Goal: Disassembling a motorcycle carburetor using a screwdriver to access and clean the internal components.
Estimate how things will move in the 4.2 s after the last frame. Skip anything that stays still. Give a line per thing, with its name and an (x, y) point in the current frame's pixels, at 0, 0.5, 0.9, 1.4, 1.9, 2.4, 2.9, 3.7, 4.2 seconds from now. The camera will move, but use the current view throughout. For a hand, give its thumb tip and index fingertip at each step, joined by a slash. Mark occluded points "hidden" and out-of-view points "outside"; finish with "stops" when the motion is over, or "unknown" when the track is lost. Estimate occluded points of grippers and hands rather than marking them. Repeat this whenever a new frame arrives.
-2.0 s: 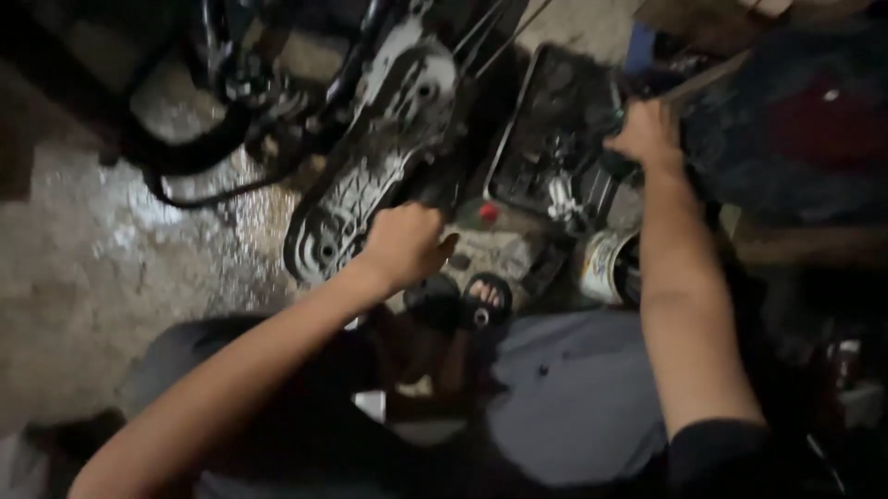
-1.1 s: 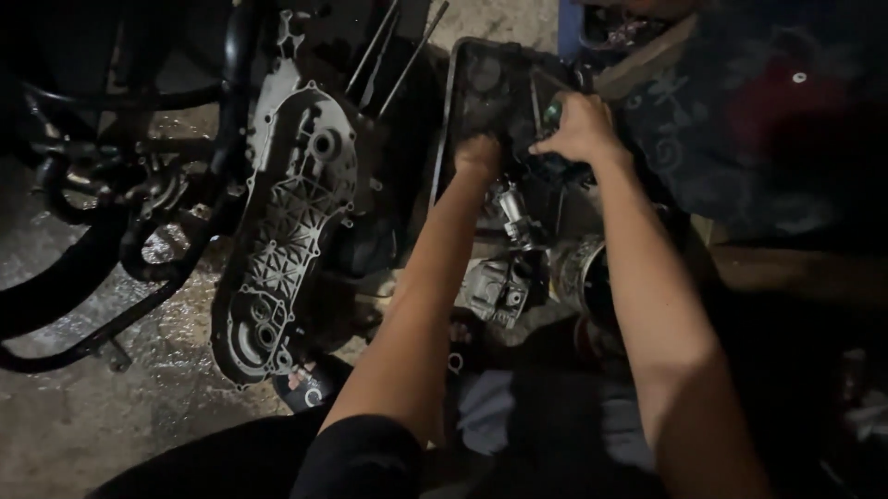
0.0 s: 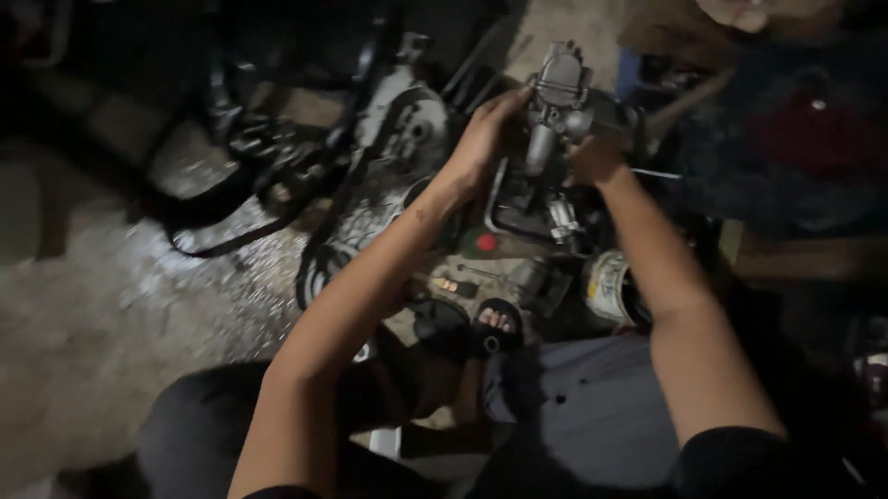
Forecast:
grey metal carburetor: (558, 100) (433, 160) (311, 239) (257, 296) (258, 396) (385, 320) (412, 330) (424, 344) (387, 333)
green and black screwdriver: (617, 166) (615, 93) (492, 221) (448, 286) (493, 306) (605, 257) (605, 247) (583, 259) (561, 266)
left hand: (520, 92)/(540, 101) (401, 142)/(435, 144) (283, 186)/(331, 162) (264, 253)/(297, 192) (245, 274)/(352, 233) (346, 262)/(429, 254) (382, 264)/(447, 266) (399, 276)/(460, 271) (366, 281)/(415, 229)
right hand: (570, 183)/(571, 145) (568, 94)/(577, 91) (405, 230)/(433, 167) (368, 288)/(389, 223) (411, 304)/(429, 246) (732, 189)/(702, 237) (744, 188)/(700, 227) (719, 217)/(672, 237) (677, 236)/(642, 225)

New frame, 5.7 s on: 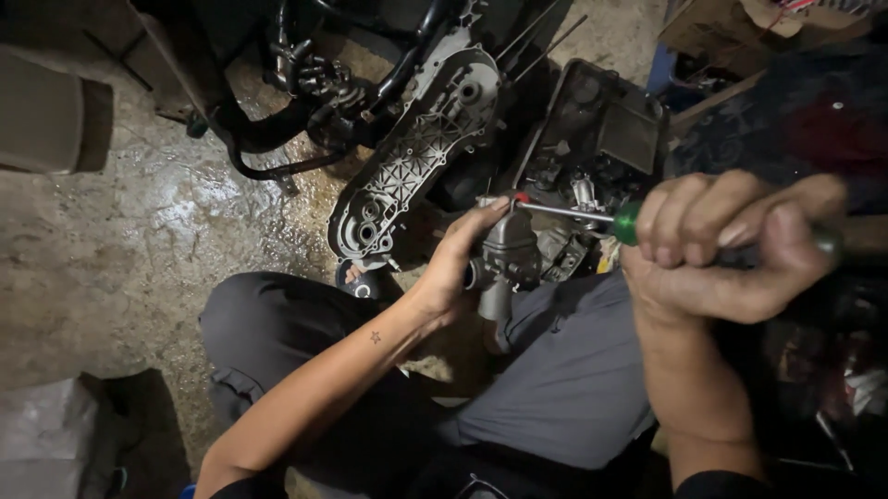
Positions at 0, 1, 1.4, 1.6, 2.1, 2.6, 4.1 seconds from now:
grey metal carburetor: (506, 255) (500, 240) (499, 243) (497, 235) (508, 248) (505, 258) (470, 209)
green and black screwdriver: (645, 225) (648, 222) (626, 219) (637, 208) (645, 244) (665, 242) (535, 110)
left hand: (494, 207)/(522, 211) (494, 202)/(513, 211) (487, 194)/(512, 200) (481, 194)/(501, 189) (498, 208)/(520, 210) (499, 209)/(524, 208) (448, 164)/(466, 168)
right hand: (774, 209)/(751, 232) (767, 208)/(752, 230) (679, 221)/(698, 239) (781, 198)/(734, 215) (739, 234)/(732, 263) (741, 334)/(758, 216) (556, 74)/(621, 4)

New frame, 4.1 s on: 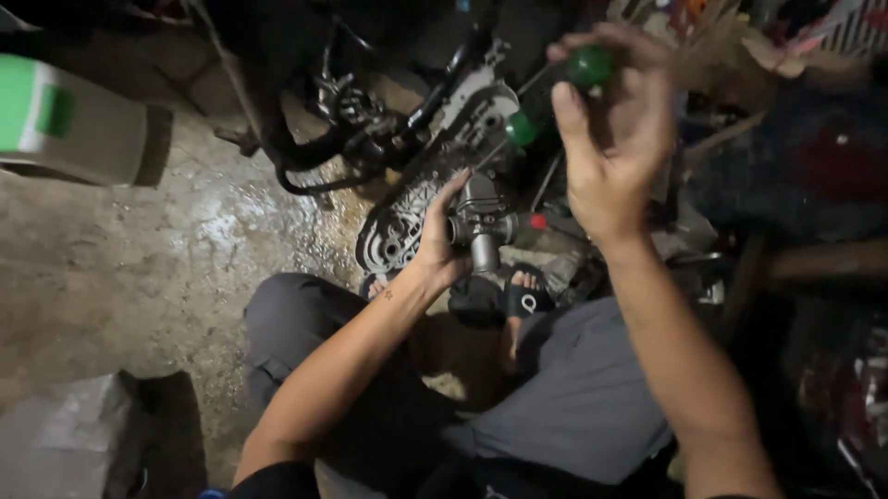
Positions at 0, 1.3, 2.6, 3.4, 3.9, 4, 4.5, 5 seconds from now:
grey metal carburetor: (481, 218) (471, 210) (471, 211) (427, 190) (348, 200) (339, 206) (352, 199) (447, 203)
green and black screwdriver: (534, 118) (519, 111) (518, 119) (518, 181) (563, 203) (560, 199) (571, 197) (567, 147)
left hand: (463, 177)/(479, 181) (449, 167)/(482, 168) (449, 168)/(473, 172) (392, 170)/(424, 140) (359, 229)/(334, 138) (355, 257)/(302, 137) (386, 220)/(346, 142) (429, 169)/(453, 174)
right hand: (552, 90)/(600, 33) (556, 125)/(601, 23) (579, 107)/(628, 40) (582, 237)/(638, 168) (610, 248)/(593, 164) (600, 225)/(583, 161) (590, 233)/(591, 139) (592, 136)/(662, 75)

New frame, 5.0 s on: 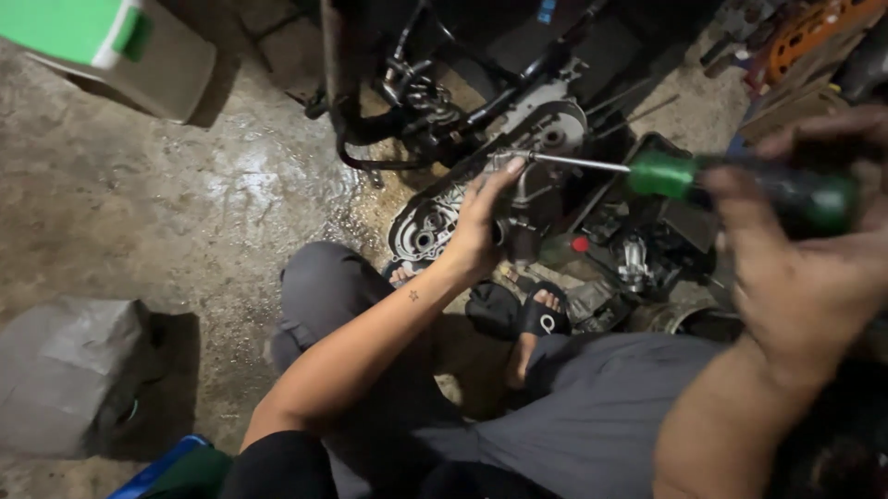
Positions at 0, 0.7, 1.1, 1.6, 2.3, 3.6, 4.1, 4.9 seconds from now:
grey metal carburetor: (518, 208) (539, 231) (539, 230) (539, 230) (539, 229) (533, 226) (531, 220) (535, 219)
green and black screwdriver: (680, 177) (652, 146) (650, 140) (657, 131) (658, 130) (647, 124) (667, 135) (681, 126)
left hand: (510, 169)/(528, 180) (524, 180)/(555, 196) (522, 184)/(552, 194) (522, 183)/(552, 195) (521, 183)/(550, 192) (518, 181)/(550, 185) (515, 177)/(538, 181) (515, 171)/(543, 185)
right hand: (710, 172)/(816, 125) (677, 133)/(767, 67) (698, 126)/(787, 57) (700, 121)/(785, 57) (714, 119)/(795, 52) (719, 115)/(803, 57) (710, 106)/(788, 45) (751, 110)/(823, 46)

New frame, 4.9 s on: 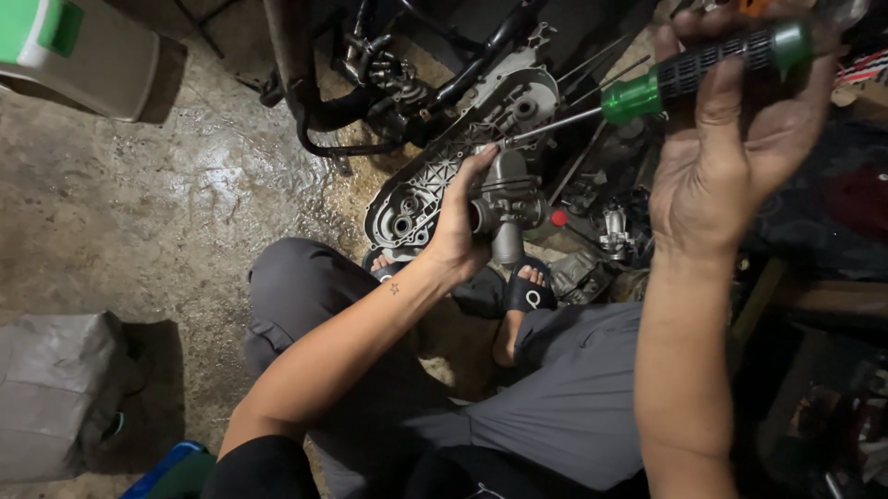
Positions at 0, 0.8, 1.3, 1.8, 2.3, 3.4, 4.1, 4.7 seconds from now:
grey metal carburetor: (508, 200) (509, 202) (507, 200) (498, 193) (500, 192) (491, 181) (511, 216) (517, 209)
green and black screwdriver: (649, 94) (656, 102) (670, 93) (719, 85) (734, 82) (719, 87) (643, 205) (665, 224)
small silver screw: (504, 143) (506, 146) (514, 139) (540, 119) (546, 109) (534, 109) (569, 163) (598, 180)
left hand: (484, 151)/(515, 165) (487, 156)/(515, 157) (484, 154)/(514, 156) (470, 148)/(512, 146) (474, 168)/(528, 112) (457, 149)/(512, 110) (518, 246)/(558, 172) (505, 220)/(564, 167)
right hand: (720, 74)/outside (737, 84)/(796, 25) (771, 73)/(834, 15) (833, 69)/(872, 23) (843, 74)/(878, 32) (827, 86)/(864, 56) (584, 183)/(598, 158) (605, 195)/(623, 180)

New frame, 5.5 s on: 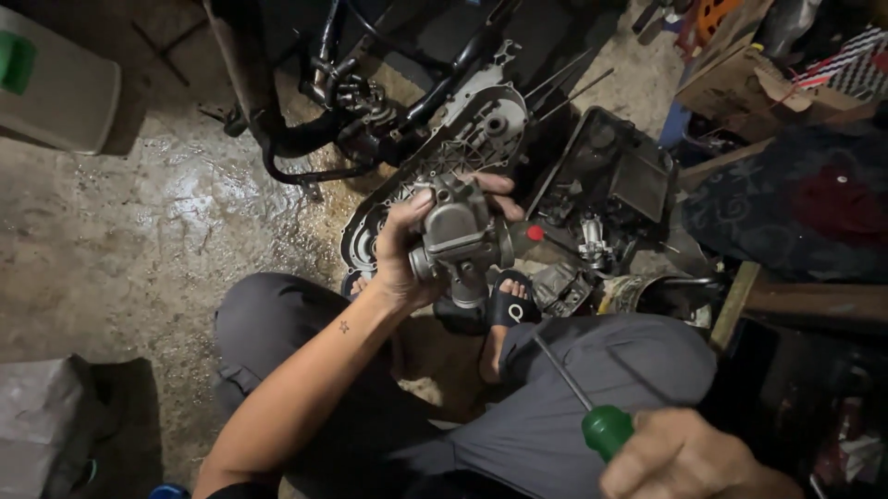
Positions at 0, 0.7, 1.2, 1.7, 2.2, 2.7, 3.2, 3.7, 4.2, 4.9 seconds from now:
grey metal carburetor: (459, 240) (470, 223) (465, 232) (463, 232) (474, 238) (483, 236) (477, 271) (512, 444) (476, 224) (475, 229)
green and black screwdriver: (605, 427) (624, 263) (620, 260) (658, 382) (683, 395) (624, 270) (629, 269) (639, 274) (594, 270) (580, 251)
small silver screw: (577, 213) (593, 211) (600, 196) (611, 387) (597, 361) (557, 226) (593, 219) (666, 215) (537, 220) (522, 203)
left hand: (422, 201)/(508, 181) (442, 161)/(480, 170) (412, 169)/(499, 176) (421, 178)/(502, 181) (441, 196)/(507, 178) (522, 262)/(487, 181) (496, 324)/(519, 218) outside/(585, 402) (451, 184)/(498, 170) (445, 158)/(511, 176)
right hand: (671, 491)/outside (611, 221)/(618, 207) (611, 213)/(618, 201) (663, 376)/(633, 395) (609, 374)/(633, 369) (569, 229)/(577, 225) (603, 222)/(609, 219) (683, 231)/(689, 213) (550, 219)/(557, 218) (538, 202)/(539, 205)

